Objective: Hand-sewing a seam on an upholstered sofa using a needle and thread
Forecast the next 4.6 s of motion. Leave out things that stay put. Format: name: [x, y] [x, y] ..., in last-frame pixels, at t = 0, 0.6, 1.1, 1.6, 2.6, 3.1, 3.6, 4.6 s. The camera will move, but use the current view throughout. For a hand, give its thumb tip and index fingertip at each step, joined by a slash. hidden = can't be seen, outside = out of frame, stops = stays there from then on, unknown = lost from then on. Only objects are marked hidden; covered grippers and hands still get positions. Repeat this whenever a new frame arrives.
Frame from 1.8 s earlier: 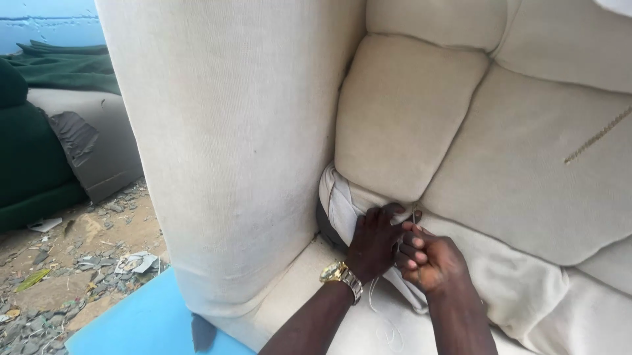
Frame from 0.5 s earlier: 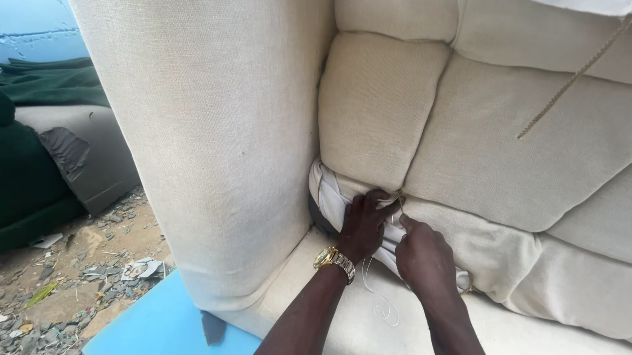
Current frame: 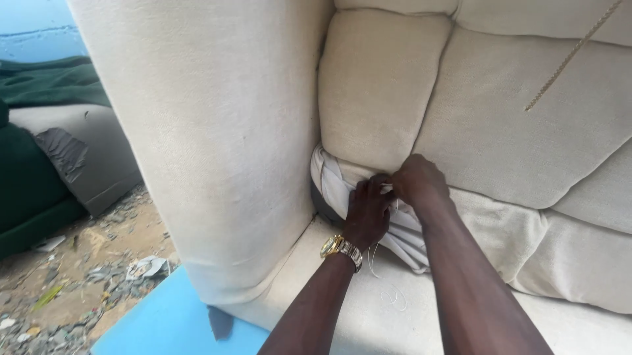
white sewing thread: [375, 256] [374, 252] [371, 253] [372, 258] [382, 240] [403, 204] [477, 194] [435, 195]
metal sewing needle: hidden hidden hidden [390, 193] [401, 178] [403, 205] [514, 191] [442, 200]
bunched white lining fabric: [365, 217] [388, 227] [376, 224] [362, 218] [388, 211] stops
left hand: [386, 211]/[400, 197] [386, 210]/[401, 194] [381, 210]/[399, 186] [383, 215]/[394, 202] [386, 176]/[400, 168] [388, 189]/[398, 175] [467, 194]/[478, 209] [448, 196]/[440, 210]
right hand: [399, 186]/[400, 187] [402, 189]/[406, 185] [405, 164]/[406, 172] [401, 199]/[391, 196] [409, 176]/[395, 190] [396, 208]/[397, 209] [521, 177]/[505, 173] [437, 199]/[421, 199]

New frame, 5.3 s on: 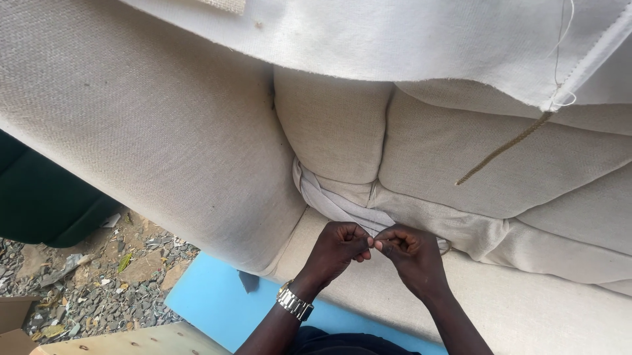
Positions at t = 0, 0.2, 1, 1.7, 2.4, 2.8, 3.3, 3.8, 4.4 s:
white sewing thread: [372, 243] [371, 224] [371, 216] [369, 217] [362, 222] [358, 216] [368, 207] [369, 216] [358, 214]
metal sewing needle: [375, 241] [387, 215] [372, 199] [371, 199] [368, 194] [372, 196] hidden hidden hidden
left hand: [373, 240]/[373, 248] [364, 216]/[367, 214] [367, 204]/[369, 195] [365, 203]/[369, 195] [365, 198]/[368, 197] [338, 217]/[336, 223] [289, 290]/[292, 296] [367, 218]/[368, 204] [288, 261]/[287, 233]
right hand: [373, 243]/[371, 244] [382, 214]/[379, 214] [375, 194]/[370, 195] [373, 196]/[369, 198] [373, 198]/[366, 196] [373, 208]/[372, 201] [367, 184]/[364, 189] [395, 244]/[398, 237] [391, 207]/[387, 202]

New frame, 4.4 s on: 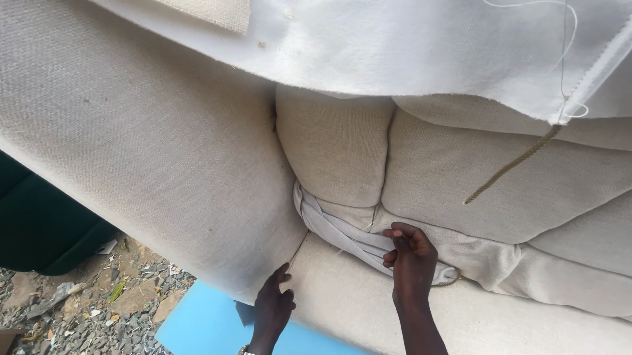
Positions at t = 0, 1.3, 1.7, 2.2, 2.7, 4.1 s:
white sewing thread: [360, 240] [363, 277] [365, 286] [369, 251] [365, 248] [375, 257]
left hand: [287, 291]/[286, 261] [371, 247]/[368, 260] [369, 307]/[352, 332] [361, 319]/[356, 329] [359, 267]/[358, 270] [378, 229]/[381, 238]
right hand: [395, 232]/[390, 226] [401, 255]/[396, 256] [374, 260]/[373, 258] [370, 254]/[361, 258] [379, 209]/[373, 207] [399, 288]/[395, 282]

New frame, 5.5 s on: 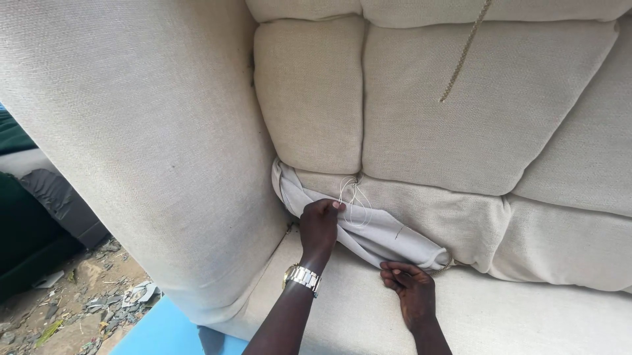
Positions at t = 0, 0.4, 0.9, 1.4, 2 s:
white sewing thread: [353, 199] [314, 225] hidden hidden hidden
bunched white lining fabric: [363, 229] [363, 229] [363, 229] [363, 229] [345, 228]
left hand: [337, 204]/[344, 212] [264, 281]/[275, 291] unknown
right hand: [393, 272]/[389, 264] [394, 271]/[390, 264] [392, 275]/[388, 267] [390, 303]/[387, 292] [337, 259]/[358, 218]

